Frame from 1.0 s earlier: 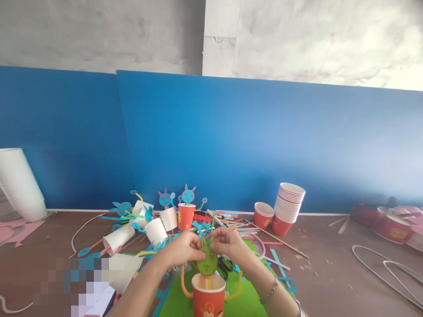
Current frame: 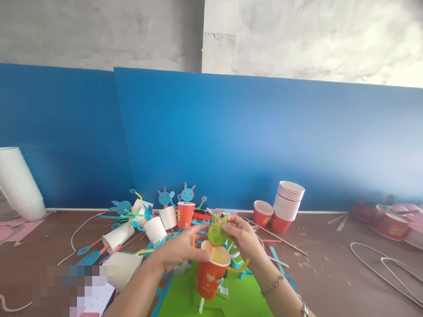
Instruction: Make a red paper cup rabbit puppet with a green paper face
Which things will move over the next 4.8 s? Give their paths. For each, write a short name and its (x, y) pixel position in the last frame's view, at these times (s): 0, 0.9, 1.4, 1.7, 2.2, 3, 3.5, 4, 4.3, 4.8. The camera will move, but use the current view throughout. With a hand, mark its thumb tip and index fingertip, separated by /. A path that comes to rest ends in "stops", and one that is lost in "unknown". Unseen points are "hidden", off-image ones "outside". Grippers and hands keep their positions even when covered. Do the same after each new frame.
red paper cup puppet with green rabbit face: (211, 270) (186, 251) (180, 254) (179, 250) (176, 247) (171, 242) stops
glue tube with blue end: (213, 257) (213, 257) (213, 257) (213, 257) (213, 257) (220, 240) (224, 243) (219, 255) stops
thin white tape roll: hidden (226, 237) (226, 237) (226, 237) (226, 237) (226, 237) (226, 237) (226, 237) (217, 229) (215, 232)
small green paper paw: hidden (209, 282) (210, 281) (220, 250) (211, 244) (202, 241) (204, 242) hidden hidden hidden
left hand: (211, 254)/(216, 229) (195, 231)/(191, 222) (191, 235)/(183, 226) (189, 231)/(186, 214) (204, 244)/(208, 244) (197, 240)/(202, 247) (198, 238)/(202, 248) (204, 244)/(209, 250) (205, 237)/(207, 240) (206, 234)/(212, 229)
right hand: (220, 224)/(225, 223) (226, 266)/(215, 254) (214, 284)/(209, 277) (223, 258)/(219, 259) (219, 252)/(215, 253) (224, 247)/(217, 245) (230, 253)/(222, 248) (227, 247)/(224, 247) (221, 238)/(221, 243) (219, 238)/(221, 245)

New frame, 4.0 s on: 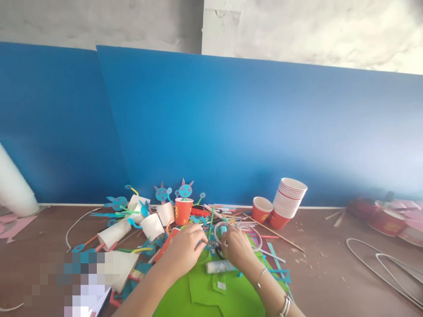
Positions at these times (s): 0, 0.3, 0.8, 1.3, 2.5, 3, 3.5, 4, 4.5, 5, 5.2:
thin white tape roll: (225, 234) (215, 228) (214, 232) (217, 231) (227, 237) stops
left hand: (203, 241)/(207, 247) (204, 235)/(206, 238) (205, 232)/(211, 227) (208, 235)/(212, 239) (213, 232)/(212, 230) (214, 236)/(215, 230) (206, 231)/(207, 229) (216, 240)/(220, 245) (217, 235)/(214, 246) (217, 233)/(217, 248) (216, 230)/(217, 244)
right hand: (225, 243)/(223, 243) (220, 236)/(219, 241) (218, 237)/(220, 244) (216, 235)/(214, 243) (217, 225)/(215, 230) (220, 230)/(217, 233) (213, 239)/(209, 243) (217, 233)/(215, 238) (214, 235)/(215, 241) (217, 236)/(217, 240) (217, 234)/(218, 227)

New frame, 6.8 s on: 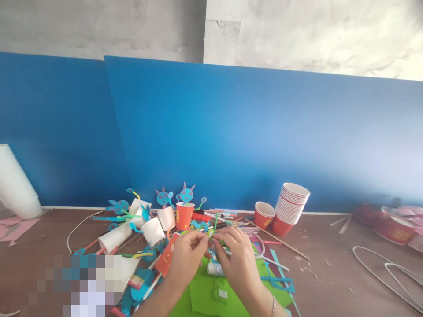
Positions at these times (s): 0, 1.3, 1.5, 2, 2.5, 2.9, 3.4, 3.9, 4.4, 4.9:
red paper cup puppet with green rabbit face: (168, 256) (168, 256) (168, 256) (168, 256) (168, 256) (168, 256) (168, 256) (168, 256) (184, 251) (192, 239)
glue tube with blue end: (217, 269) (217, 269) (217, 269) (220, 268) (220, 248) (222, 245) (223, 262) (227, 267) (231, 275) (231, 275)
small green paper paw: (210, 234) (212, 241) (212, 240) (202, 233) (205, 239) (206, 239) (196, 231) (208, 241) (215, 236) (226, 224)
left hand: (210, 236)/(211, 245) (212, 244)/(213, 252) (210, 243)/(210, 251) (200, 235)/(201, 242) (199, 239)/(203, 244) (200, 238)/(204, 242) (192, 231)/(194, 238) (203, 239)/(204, 247) (188, 255)/(179, 257) (200, 233)/(191, 227)
right hand: (217, 239)/(213, 242) (217, 242)/(214, 250) (222, 239)/(218, 244) (230, 264)/(219, 263) (225, 251)/(221, 248) (223, 247)/(221, 248) (231, 264)/(225, 256) (213, 244)/(209, 248) (217, 233)/(218, 233) (228, 222)/(229, 227)

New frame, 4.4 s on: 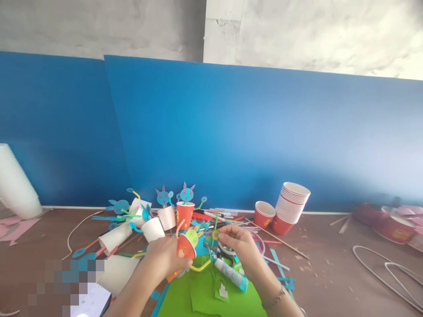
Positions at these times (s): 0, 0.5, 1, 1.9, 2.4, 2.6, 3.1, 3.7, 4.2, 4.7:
red paper cup puppet with green rabbit face: (184, 251) (192, 238) (197, 241) (204, 242) (208, 241) (200, 234) (197, 243) (194, 244) (199, 251) (199, 251)
small green paper paw: (215, 235) (226, 223) (226, 227) (224, 230) (228, 235) (225, 210) (221, 228) (217, 227) hidden hidden
small green paper paw: hidden hidden hidden hidden hidden hidden hidden (200, 273) (212, 240) (199, 224)
left hand: (188, 255)/(180, 257) (201, 233)/(191, 227) (205, 237)/(195, 231) (211, 242)/(199, 231) (220, 246)/(212, 230) (209, 230)/(201, 222) (202, 239)/(188, 239) (195, 235)/(181, 244) (203, 236)/(204, 237) (204, 227)/(200, 224)
right hand: (217, 233)/(218, 232) (228, 221)/(229, 227) (226, 224)/(231, 230) (227, 226)/(227, 234) (232, 219)/(226, 213) (235, 217)/(225, 219) (217, 274)/(207, 275) (198, 272)/(198, 272) (215, 245)/(213, 253) (216, 235)/(216, 245)

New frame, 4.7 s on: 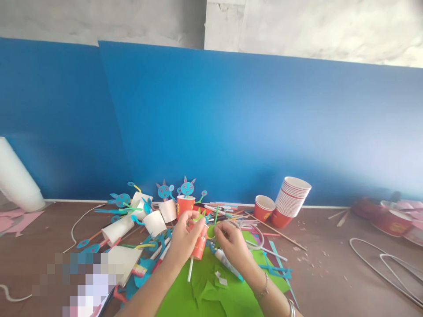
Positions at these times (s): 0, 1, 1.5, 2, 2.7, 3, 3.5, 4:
glue tube with blue end: (229, 265) (231, 265) (224, 253) (226, 244) (229, 275) stops
thin white tape roll: (230, 232) (230, 232) hidden hidden (231, 231) (230, 232) (221, 226) (221, 220)
small green paper paw: (200, 217) (201, 222) (207, 235) (209, 234) (208, 234) (209, 233) (211, 230) (212, 230)
left hand: (204, 220)/(201, 217) (201, 223)/(202, 222) (205, 232)/(211, 230) (203, 234)/(211, 234) (204, 235)/(211, 231) (202, 233)/(212, 236) (210, 233)/(216, 221) (209, 231)/(214, 230)
right hand: (216, 227)/(217, 237) (224, 253)/(226, 250) (219, 246)/(224, 248) (221, 242)/(226, 244) (238, 246)/(232, 249) (233, 236)/(230, 239) (224, 232)/(221, 237) (219, 232)/(214, 236)

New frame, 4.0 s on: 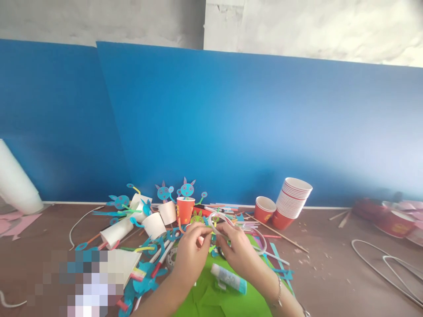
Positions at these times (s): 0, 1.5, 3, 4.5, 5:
left hand: (209, 233)/(214, 233) (211, 229)/(213, 236) (216, 237)/(212, 227) (213, 233)/(213, 239) (214, 237)/(214, 242)

